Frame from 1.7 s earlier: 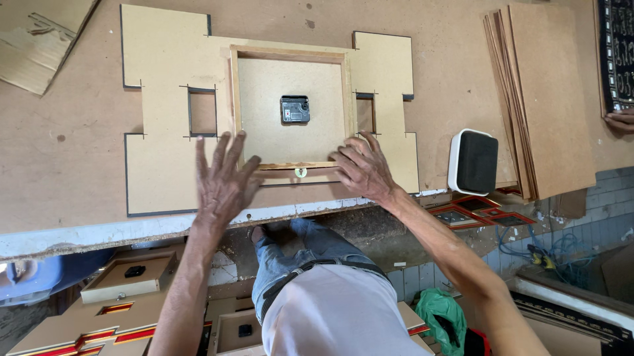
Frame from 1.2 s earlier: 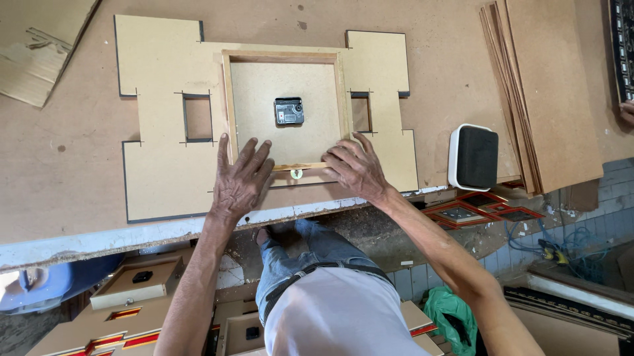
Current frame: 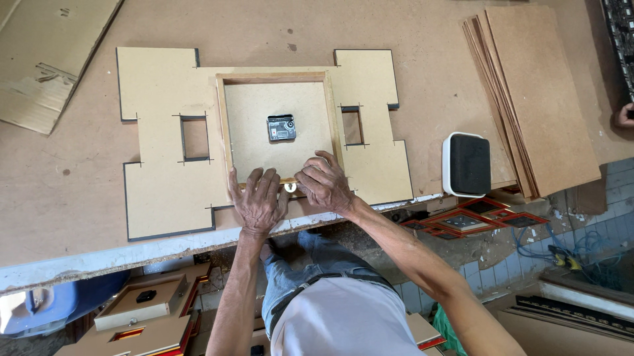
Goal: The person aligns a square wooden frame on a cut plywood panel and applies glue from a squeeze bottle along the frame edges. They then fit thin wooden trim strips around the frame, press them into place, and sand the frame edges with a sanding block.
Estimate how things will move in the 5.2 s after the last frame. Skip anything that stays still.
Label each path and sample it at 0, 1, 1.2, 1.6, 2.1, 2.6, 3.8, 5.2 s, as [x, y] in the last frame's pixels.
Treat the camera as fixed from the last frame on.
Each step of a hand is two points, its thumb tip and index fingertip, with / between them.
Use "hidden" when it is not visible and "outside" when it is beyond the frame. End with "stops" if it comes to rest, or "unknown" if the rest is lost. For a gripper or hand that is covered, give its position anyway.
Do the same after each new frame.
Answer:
left hand: [283, 184]/[277, 174] [275, 222]/[269, 197] [261, 223]/[252, 198] [230, 206]/[215, 189] [236, 197]/[216, 183] [229, 190]/[220, 189] [231, 213]/[215, 193] [227, 209]/[232, 200]
right hand: [291, 179]/[289, 173] [311, 225]/[302, 195] [326, 221]/[320, 193] [355, 215]/[351, 187] [354, 213]/[351, 186] [357, 209]/[354, 185] [468, 194]/[463, 168] [237, 237]/[243, 210]

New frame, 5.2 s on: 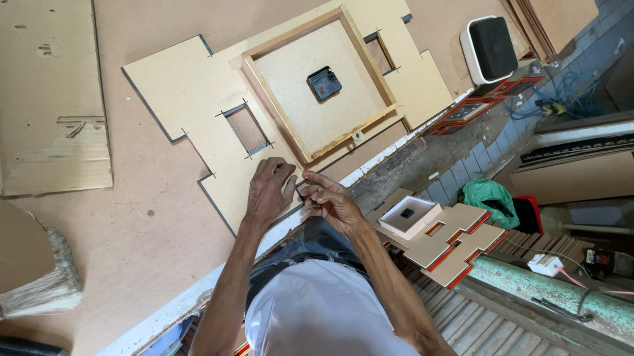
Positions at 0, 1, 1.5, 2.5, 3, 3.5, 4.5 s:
left hand: [293, 179]/[294, 169] [286, 174]/[297, 159] [290, 176]/[301, 163] [291, 181]/[302, 170] [303, 195]/[304, 176] [312, 190]/[287, 179] [372, 123]/[366, 112]
right hand: [316, 198]/[304, 175] [314, 185]/[298, 168] [311, 186]/[299, 170] [329, 195]/[316, 175] [376, 201]/[371, 187] [410, 158]/[403, 149] [381, 131]/[378, 125]

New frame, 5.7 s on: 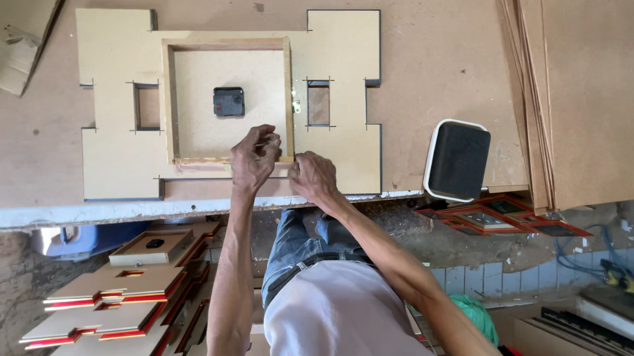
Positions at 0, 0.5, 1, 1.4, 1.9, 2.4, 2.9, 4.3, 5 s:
left hand: [274, 139]/[273, 126] [301, 161]/[301, 142] [301, 165]/[297, 135] [297, 163]/[297, 134] [303, 161]/[293, 137] [290, 155]/[292, 136] [294, 168]/[295, 139] [226, 165]/[222, 148] [246, 173]/[237, 157]
right hand: [291, 168]/[294, 164] [454, 180]/[454, 169] [310, 164]/[314, 149] [296, 165]/[311, 162] [311, 179]/[307, 171] [305, 177]/[312, 170] [309, 167]/[315, 159] [281, 172]/[279, 152] [292, 167]/[292, 154]

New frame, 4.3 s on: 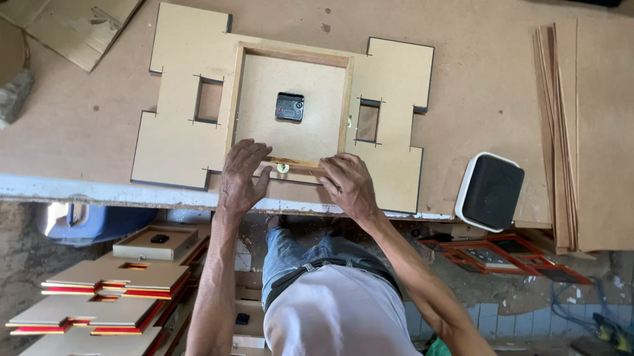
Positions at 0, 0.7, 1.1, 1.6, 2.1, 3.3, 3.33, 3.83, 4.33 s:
cut plywood clock panel with square wooden frame: [287, 110] [287, 110] [287, 110] [287, 110] [289, 113] [305, 106] [305, 106] [307, 101] [324, 100]
left hand: [274, 166]/[273, 150] [289, 177]/[284, 161] [288, 176]/[285, 163] [282, 175]/[276, 160] [246, 167]/[248, 156] [253, 65]/[247, 40] [256, 68]/[246, 39] [261, 52]/[250, 25] [154, 37]/[152, 22]
right hand: [320, 181]/[322, 162] [333, 177]/[336, 166] [335, 187]/[350, 176] [332, 180]/[341, 169] [334, 180]/[343, 171] [330, 203]/[352, 178] [347, 203]/[371, 181] [358, 230]/[384, 211] [382, 221]/[407, 206]

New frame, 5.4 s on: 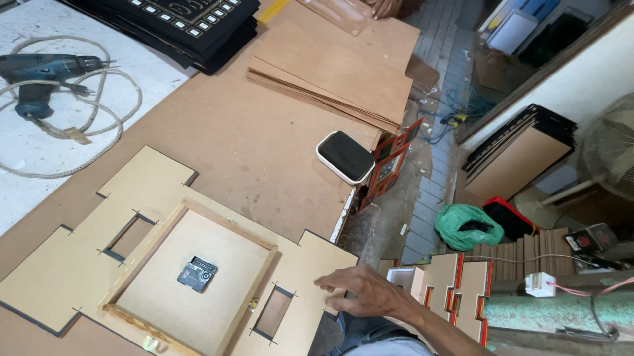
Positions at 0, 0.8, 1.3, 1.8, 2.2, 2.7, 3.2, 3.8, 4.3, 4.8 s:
cut plywood clock panel with square wooden frame: [194, 275] [208, 268] stops
black sponge pad: [346, 156] [346, 156] [346, 156] [346, 156] [346, 156] [346, 156] [346, 156] [336, 173] [339, 173] [339, 148]
brown paper tape strip: hidden [385, 206] [362, 195] [340, 187] [332, 184] [352, 217] [369, 236] [346, 201] [328, 196] [325, 201]
left hand: [95, 314]/[63, 314] [376, 227]/[371, 212] [349, 197]/[352, 179] [336, 187]/[333, 170] [333, 161]/[310, 148] [329, 209]/[335, 224] [370, 234]/[364, 228] [351, 214]/[336, 189] [328, 206]/[317, 179] [334, 212]/[317, 188]
right hand: [331, 304]/[317, 281] [404, 205]/[399, 176] [382, 204]/[377, 206] [360, 201]/[351, 192] [357, 194]/[348, 197] [371, 209]/[364, 212] [373, 228]/[370, 228] [326, 180]/[321, 154] [327, 178]/[327, 154] [338, 158]/[347, 136]

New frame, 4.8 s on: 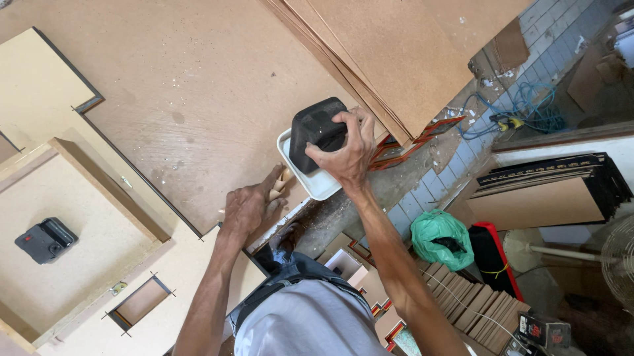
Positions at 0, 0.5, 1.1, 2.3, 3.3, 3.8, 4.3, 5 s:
black sponge pad: [319, 133] [323, 164] [310, 147] [322, 148] stops
brown paper tape strip: [279, 185] [254, 195] [267, 134] [307, 231] [310, 166] [310, 148] [309, 139] [295, 125]
left hand: [284, 203]/[277, 165] [267, 208]/[254, 177] [265, 159]/[274, 134] [306, 225]/[299, 226] [307, 144]/[291, 146] [323, 124]/[303, 115] [326, 117]/[313, 105] [342, 177]/[343, 140]
right hand: [314, 144]/[337, 122] [329, 206]/[347, 191] [316, 189]/[331, 177] [319, 242]/[319, 229] [322, 188]/[326, 177] [318, 166]/[332, 154] [303, 178]/[314, 146] [296, 195]/[307, 149]

